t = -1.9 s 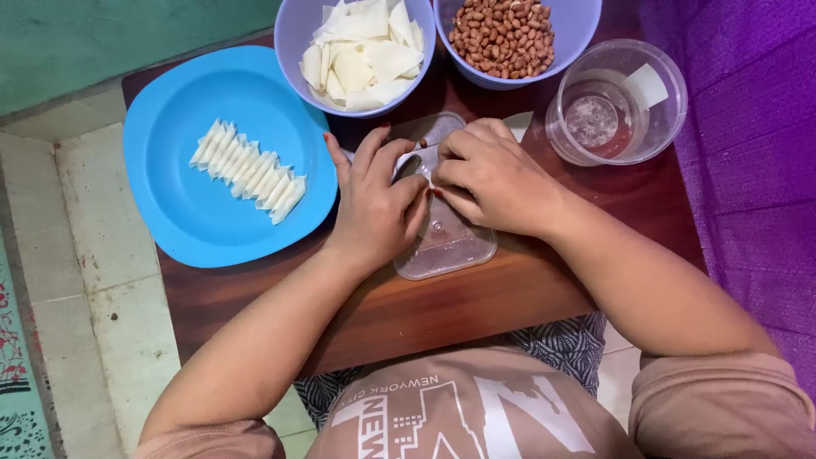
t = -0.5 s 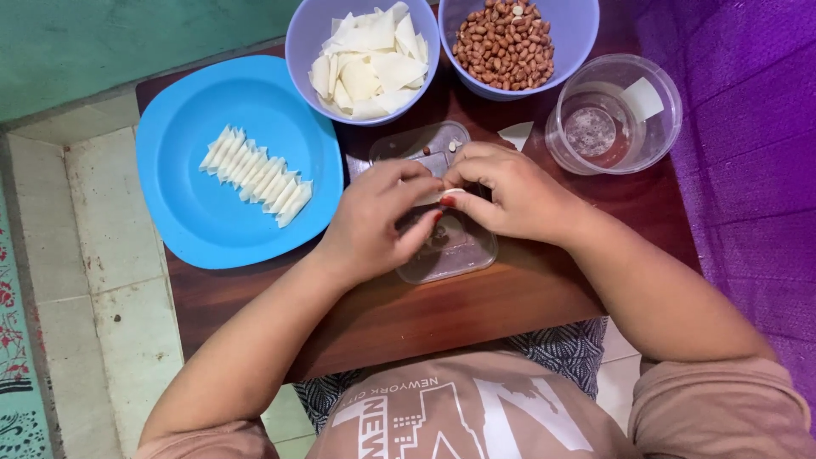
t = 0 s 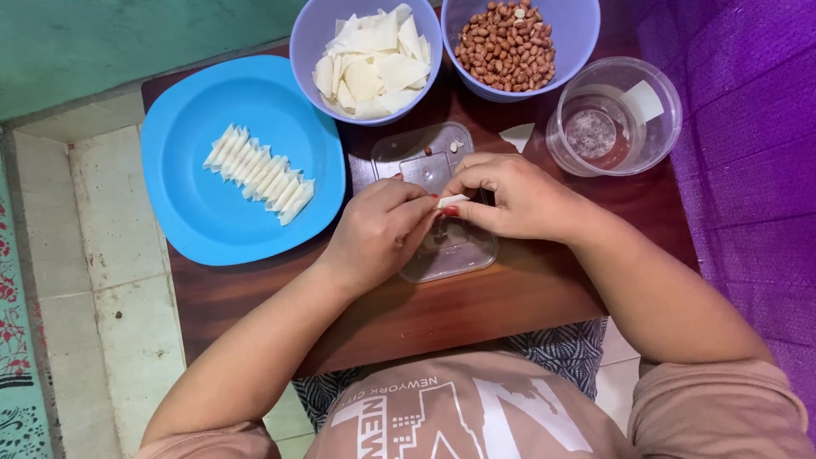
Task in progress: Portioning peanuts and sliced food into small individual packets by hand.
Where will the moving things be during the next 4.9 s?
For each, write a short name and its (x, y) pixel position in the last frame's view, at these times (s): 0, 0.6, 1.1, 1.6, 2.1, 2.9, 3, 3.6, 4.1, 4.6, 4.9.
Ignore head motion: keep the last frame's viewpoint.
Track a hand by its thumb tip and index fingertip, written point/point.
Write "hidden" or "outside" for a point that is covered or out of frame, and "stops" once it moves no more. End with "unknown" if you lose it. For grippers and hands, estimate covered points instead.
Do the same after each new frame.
white pastry wrapper roll: (449, 201) (440, 208) (213, 118) (231, 128) (227, 129) (226, 129) (224, 130) (222, 131) (221, 135) (266, 133) (426, 193)
left hand: (437, 208)/(437, 200) (427, 216)/(429, 211) (205, 137)/(203, 133) (212, 143)/(214, 138) (208, 142)/(213, 135) (211, 147)/(211, 137) (209, 145)/(207, 134) (207, 147)/(204, 123) (206, 152)/(207, 118) (251, 149)/(243, 98) (409, 207)/(427, 174)
right hand: (451, 212)/(452, 205) (447, 219)/(436, 212) (449, 221)/(429, 192) (449, 222)/(430, 198) (452, 217)/(434, 201) (455, 213)/(439, 195) (453, 213)/(439, 195) (455, 212)/(441, 195) (456, 210)/(441, 193) (456, 208)/(444, 192) (459, 193)/(460, 183)

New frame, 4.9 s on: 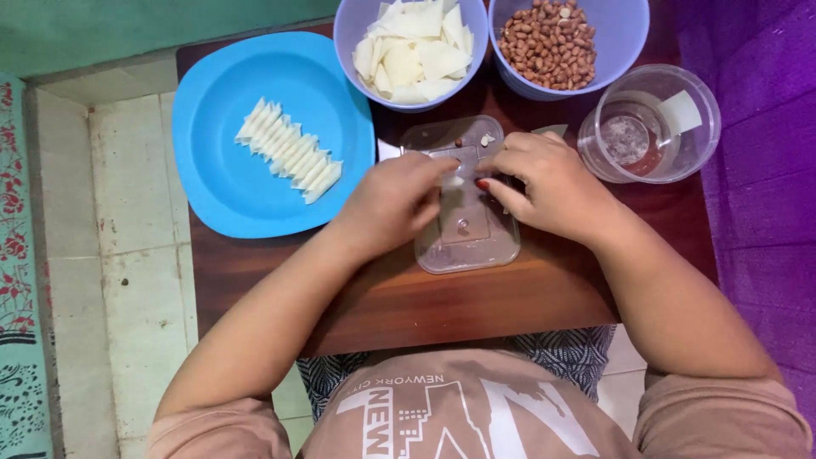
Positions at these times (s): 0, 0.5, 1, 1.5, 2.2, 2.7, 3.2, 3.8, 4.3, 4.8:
white pastry wrapper roll: (453, 182) (463, 199) (461, 196) (462, 199) stops
left hand: (433, 195)/(456, 162) (453, 202)/(463, 192) (449, 210)/(453, 205) (454, 218)/(457, 210) (455, 215)/(458, 213) (454, 225)/(459, 216) (456, 217)/(458, 216) stops
right hand: (485, 185)/(487, 175) (501, 203)/(503, 201) (467, 193)/(472, 185) (469, 192)/(474, 185) (463, 195)/(471, 185) (461, 195)/(471, 181) (463, 195)/(471, 179) (461, 194)/(471, 180) (461, 194)/(466, 178) (462, 192)/(466, 176)

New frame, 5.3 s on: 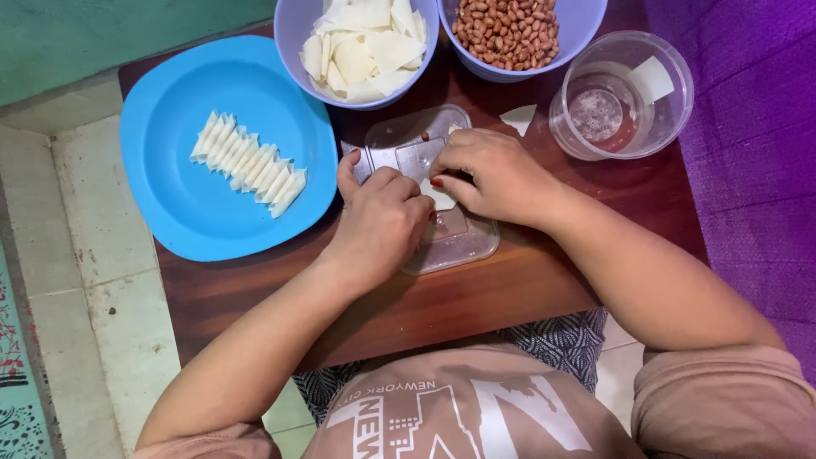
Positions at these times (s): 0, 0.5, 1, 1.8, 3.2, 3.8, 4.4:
white pastry wrapper roll: (437, 195) (437, 196) (433, 197) (437, 195) (438, 192) (258, 110) (212, 117)
left hand: (433, 201)/(428, 207) (431, 198)/(426, 202) (428, 199)/(426, 193) (429, 190)/(421, 184) (424, 206)/(435, 193) (246, 122)/(253, 114) (192, 128)/(201, 121)
right hand: (441, 182)/(442, 174) (440, 183)/(441, 178) (447, 195)/(446, 186) (446, 210)/(443, 187) (438, 202)/(438, 198) (440, 196)/(431, 182) (439, 200)/(430, 188)

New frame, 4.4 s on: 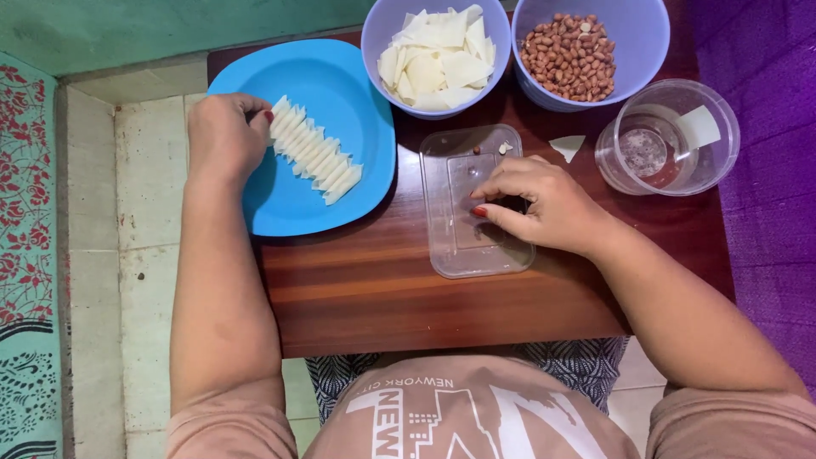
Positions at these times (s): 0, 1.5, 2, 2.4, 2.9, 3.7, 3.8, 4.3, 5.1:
left hand: (256, 116)/(265, 111) (253, 120)/(264, 114) (252, 118)/(265, 111) (260, 119)/(268, 115) (263, 120)/(264, 113) (263, 104)/(267, 91) (298, 103)/(300, 90) (411, 71)/(431, 59) (436, 142)/(443, 134)
right hand: (483, 212)/(477, 200) (485, 211)/(479, 203) (485, 210)/(482, 203) (487, 208)/(482, 201) (486, 206)/(483, 201) (489, 205)/(484, 200) (490, 202)/(484, 198) (490, 206)/(488, 197) (493, 205)/(492, 165)

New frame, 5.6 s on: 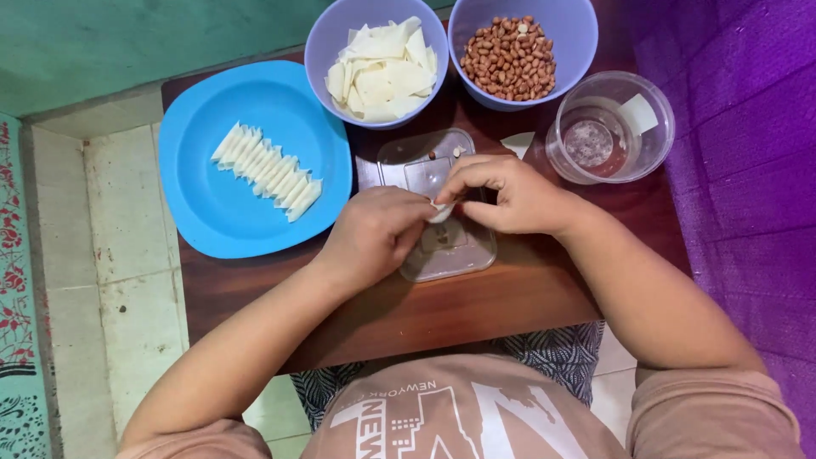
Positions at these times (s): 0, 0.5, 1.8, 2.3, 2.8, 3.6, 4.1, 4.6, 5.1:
left hand: (420, 214)/(442, 213) (427, 240)/(421, 226) (440, 248)/(430, 223) (433, 251)/(429, 225) stops
right hand: (461, 207)/(445, 206) (448, 202)/(441, 194) (453, 200)/(439, 201) (561, 59)/(554, 47) (551, 68)/(536, 62) (526, 109)/(509, 56) (504, 56)/(484, 30) (518, 88)/(481, 52) (527, 114)/(488, 38)

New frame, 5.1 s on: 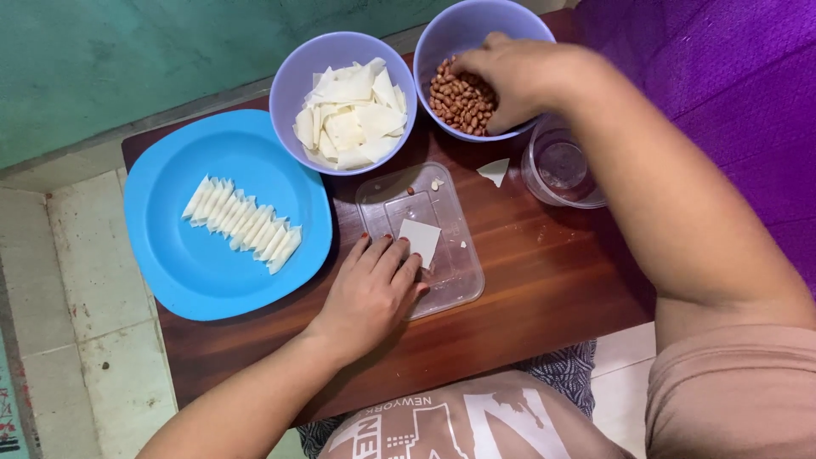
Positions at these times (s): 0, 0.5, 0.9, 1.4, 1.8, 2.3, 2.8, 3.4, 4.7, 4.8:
handful of peanuts: hidden hidden hidden (472, 75) (476, 72) (468, 114) (392, 183) (403, 191) stops
right hand: (503, 134)/(458, 64) (515, 69)/(471, 67) (491, 86)/(459, 63) (485, 77)/(469, 74) (488, 75)/(480, 73) (500, 110)/(462, 115) (408, 187)/(393, 194) (424, 185)/(401, 197) (465, 200)/(450, 210) (461, 197)/(454, 204)

